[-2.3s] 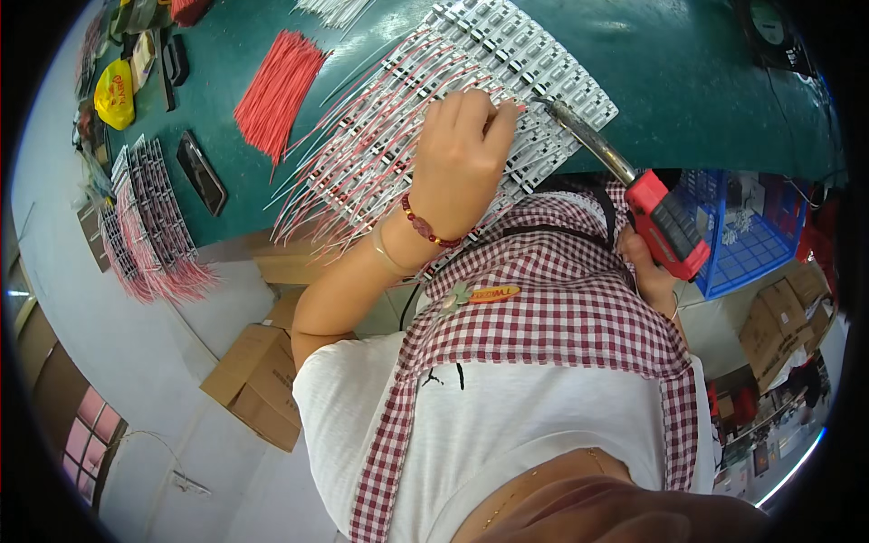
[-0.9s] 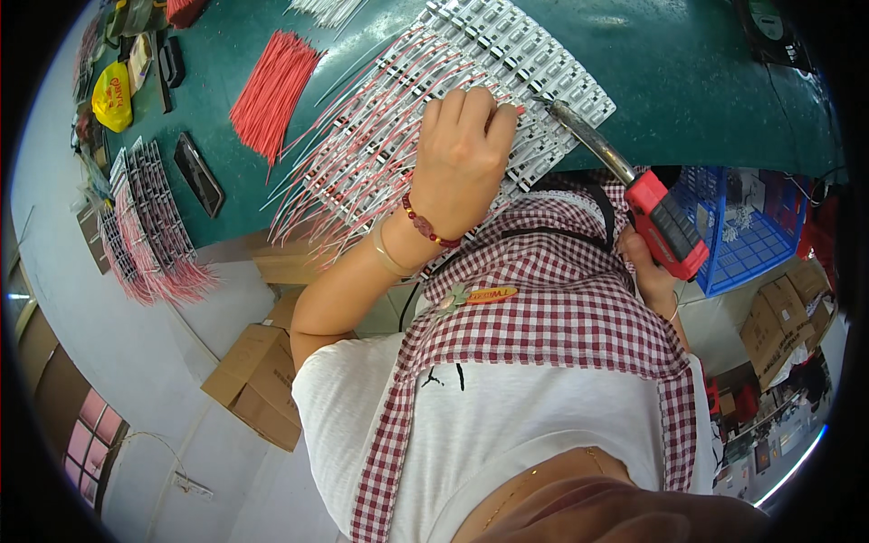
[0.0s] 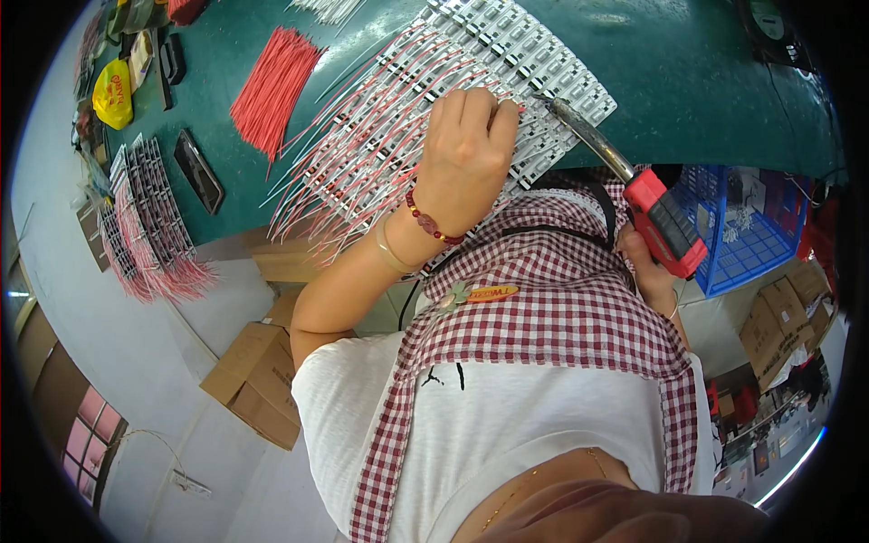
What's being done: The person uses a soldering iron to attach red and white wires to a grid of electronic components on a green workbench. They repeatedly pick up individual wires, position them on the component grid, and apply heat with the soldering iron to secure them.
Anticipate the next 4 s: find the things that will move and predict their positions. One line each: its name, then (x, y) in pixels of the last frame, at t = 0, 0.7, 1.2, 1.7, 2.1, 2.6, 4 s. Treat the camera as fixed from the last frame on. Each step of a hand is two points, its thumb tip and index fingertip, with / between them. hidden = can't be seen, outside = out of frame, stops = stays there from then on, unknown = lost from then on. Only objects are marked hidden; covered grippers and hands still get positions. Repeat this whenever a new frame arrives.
red soldering gun: (654, 209) (654, 219) (654, 222) (646, 221) (658, 225) stops
left hand: (504, 123)/(511, 108) (507, 131)/(526, 119) (512, 129)/(525, 119) (510, 126)/(521, 118) (507, 124)/(518, 118) (518, 148)/(530, 128) (519, 137)/(531, 131)
right hand: (617, 236)/(622, 222) (616, 246)/(620, 235) (617, 246)/(623, 235) (612, 244)/(620, 233) (619, 249)/(624, 237) stops

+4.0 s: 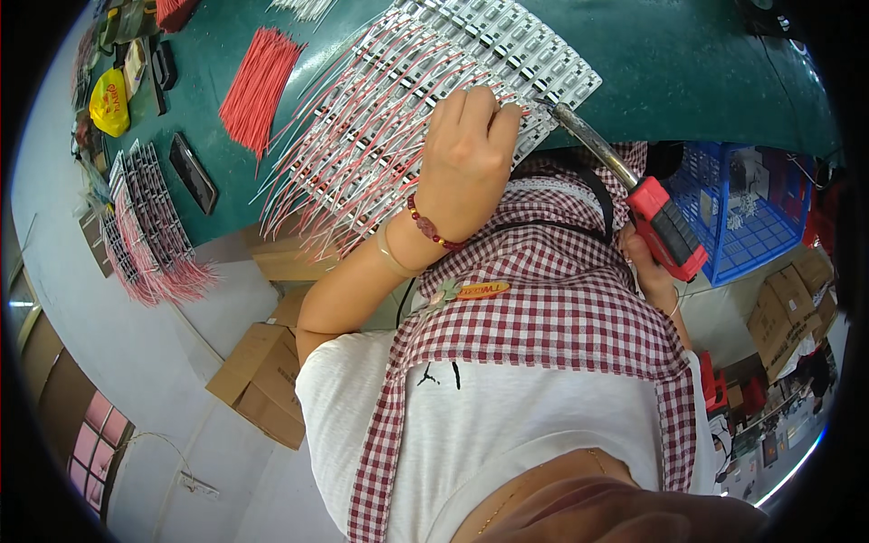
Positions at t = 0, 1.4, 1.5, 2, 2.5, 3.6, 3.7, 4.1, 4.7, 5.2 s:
red soldering gun: (656, 216) (661, 231) (661, 231) (661, 234) (663, 231) (748, 174) (750, 168) (750, 175) (757, 197) (796, 232)
component grid panel with red and white wires: (437, 103) (438, 109) (439, 110) (440, 106) (438, 105) (117, 304) (106, 314) (132, 216) (130, 223) (130, 223)
left hand: (505, 121)/(517, 114) (523, 127)/(522, 124) (527, 131)/(528, 127) (528, 125)/(525, 120) (527, 124)/(526, 117) (77, 323)/(48, 289) (64, 306)/(45, 289) (133, 207)/(130, 208) unknown
right hand: (618, 241)/(624, 229) (624, 253)/(627, 239) (625, 252)/(627, 239) (623, 251)/(628, 238) (624, 246)/(631, 236) (721, 181)/(719, 145) (724, 178)/(721, 142) (717, 181)/(720, 148) (721, 206)/(723, 164) (776, 232)/(775, 187)

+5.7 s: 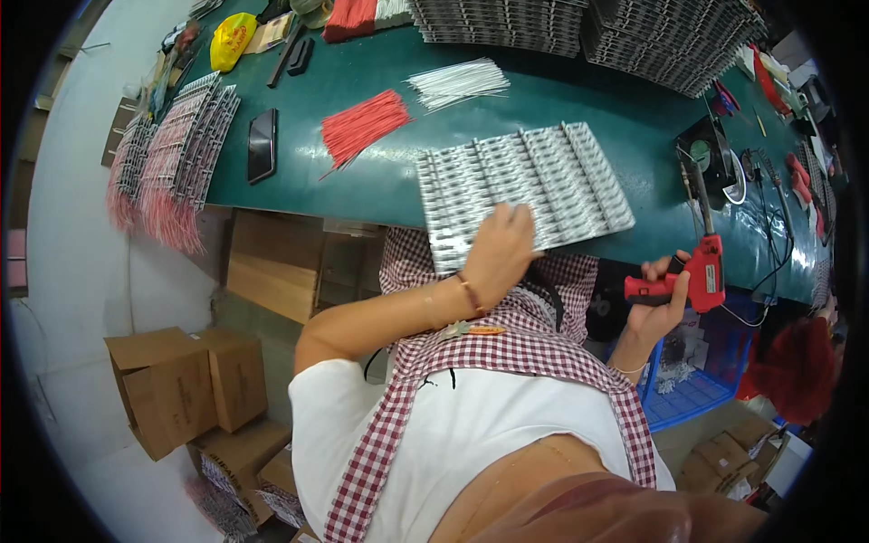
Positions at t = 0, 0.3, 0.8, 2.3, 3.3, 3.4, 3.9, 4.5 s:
red soldering gun: (705, 265) (681, 250) (674, 240) (655, 231) (676, 239) (675, 240) (667, 227) (598, 208)
white component grid panel: (523, 190) (543, 169) (539, 181) stops
small bunch of white wires: hidden hidden (456, 85) (444, 80) (461, 86) (460, 86) (437, 74) (380, 176)
left hand: (533, 248)/(524, 222) (548, 218)/(541, 210) (475, 88)/(474, 88) (449, 67)/(462, 68) (481, 89)/(481, 86) (479, 86)/(480, 84) (443, 70)/(451, 66) (402, 170)/(413, 158)
right hand: (689, 279)/(680, 256) (669, 259)/(654, 239) (661, 250)/(646, 234) (646, 242)/(631, 231) (667, 250)/(650, 235) (667, 249)/(650, 235) (658, 240)/(640, 228) (588, 228)/(570, 221)

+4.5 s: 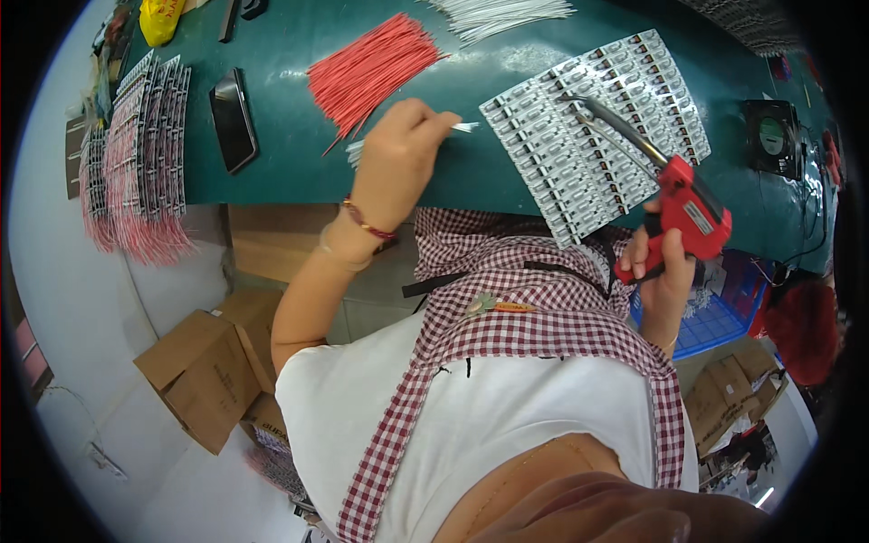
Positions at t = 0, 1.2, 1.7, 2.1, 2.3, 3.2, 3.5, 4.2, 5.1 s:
red soldering gun: (687, 202) (621, 203) (620, 214) (625, 219) (626, 220) (630, 233) (622, 234) (625, 237) (628, 241)
small bunch of white wires: (410, 140) (416, 138) (421, 144) (420, 145) (420, 142) (430, 152) (431, 152) (432, 151) (439, 164)
left hand: (440, 128)/(455, 113) (458, 131)/(475, 111) (465, 142)/(484, 121) (465, 142)/(485, 122) (466, 141)/(483, 120) (476, 152)/(497, 132) (476, 151)/(496, 131) (479, 149)/(496, 131) (483, 160)/(503, 141)
right hand: (677, 229)/(652, 203) (596, 227)/(597, 211) (593, 239)/(592, 229) (596, 244)/(602, 222) (599, 243)/(603, 221) (598, 257)/(606, 232) (592, 257)/(599, 238) (592, 258)/(601, 236) (600, 265)/(602, 242)

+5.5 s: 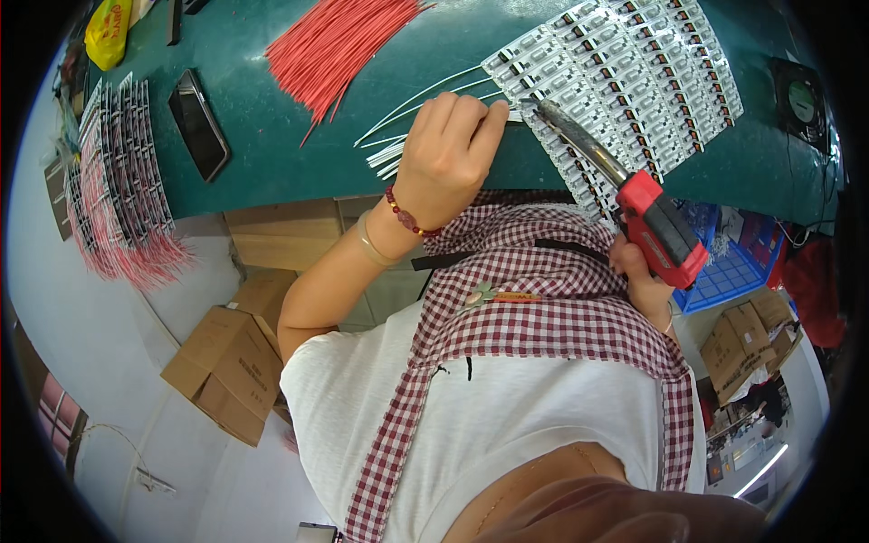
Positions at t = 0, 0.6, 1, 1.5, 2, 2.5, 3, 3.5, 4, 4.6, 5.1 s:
red soldering gun: (650, 220) (639, 213) (751, 228) (641, 199) (693, 212) hidden (837, 260) (822, 278) (778, 276) (777, 215) (758, 148)
small bunch of white wires: (429, 141) (427, 141) (427, 140) (426, 138) (423, 141) (420, 135) (401, 135) (426, 206) (694, 315) (677, 273) (669, 255)
thin silver solder wire: hidden hidden hidden hidden hidden hidden hidden hidden (816, 338) (754, 215) (732, 177)
left hand: (479, 129)/(501, 105) (481, 126)/(500, 104) (479, 126)/(499, 105) (480, 121)/(498, 102) (480, 120)/(496, 103) (466, 113)/(478, 102) (434, 120)/(445, 111) (475, 203)/(490, 192) (691, 330)/(700, 325) (682, 288)/(693, 281) (674, 272)/(685, 262)
right hand: (616, 247)/(627, 213) (611, 241)/(619, 213) (725, 248)/(711, 204) (609, 238)/(618, 212) (657, 238)/(655, 204) (825, 309)/(827, 277) (833, 247)/(829, 234) (811, 304)/(806, 240) (746, 320)/(767, 254) (777, 314)/(783, 308) (767, 303)/(767, 298)

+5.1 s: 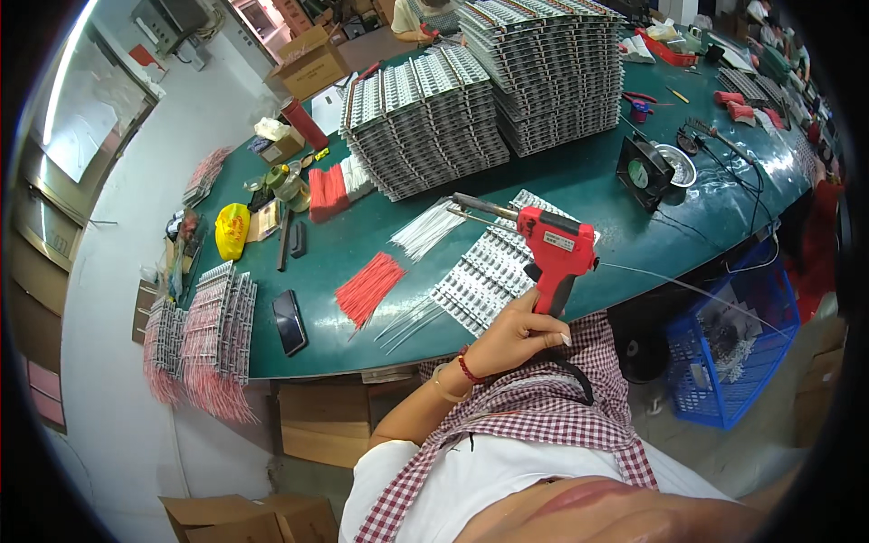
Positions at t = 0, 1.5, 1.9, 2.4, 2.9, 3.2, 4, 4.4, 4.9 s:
red soldering gun: (553, 242) (601, 267) (640, 276) (630, 271) (624, 246) (635, 263) (560, 337) (573, 345) (574, 346)
small bunch of white wires: (550, 335) (574, 346) (606, 354) (445, 370) (509, 361) (458, 360) (424, 341) stops
thin silver solder wire: (699, 289) (696, 288) (750, 267) (750, 267) (750, 267) (750, 267) hidden hidden hidden
left hand: (563, 344)/(567, 334) (584, 349)/(584, 341) (610, 359)/(611, 350) (455, 368)/(462, 367) (522, 364)/(527, 367) (462, 360)/(466, 356) (451, 324)/(450, 316) stops
right hand: (783, 328)/(786, 326) (736, 276)/(738, 291) (646, 309)/(620, 291) (626, 281)/(612, 273) (620, 258)/(604, 253) (630, 274)/(608, 268) (541, 368)/(548, 350) (553, 377)/(557, 354) (552, 380)/(550, 368)

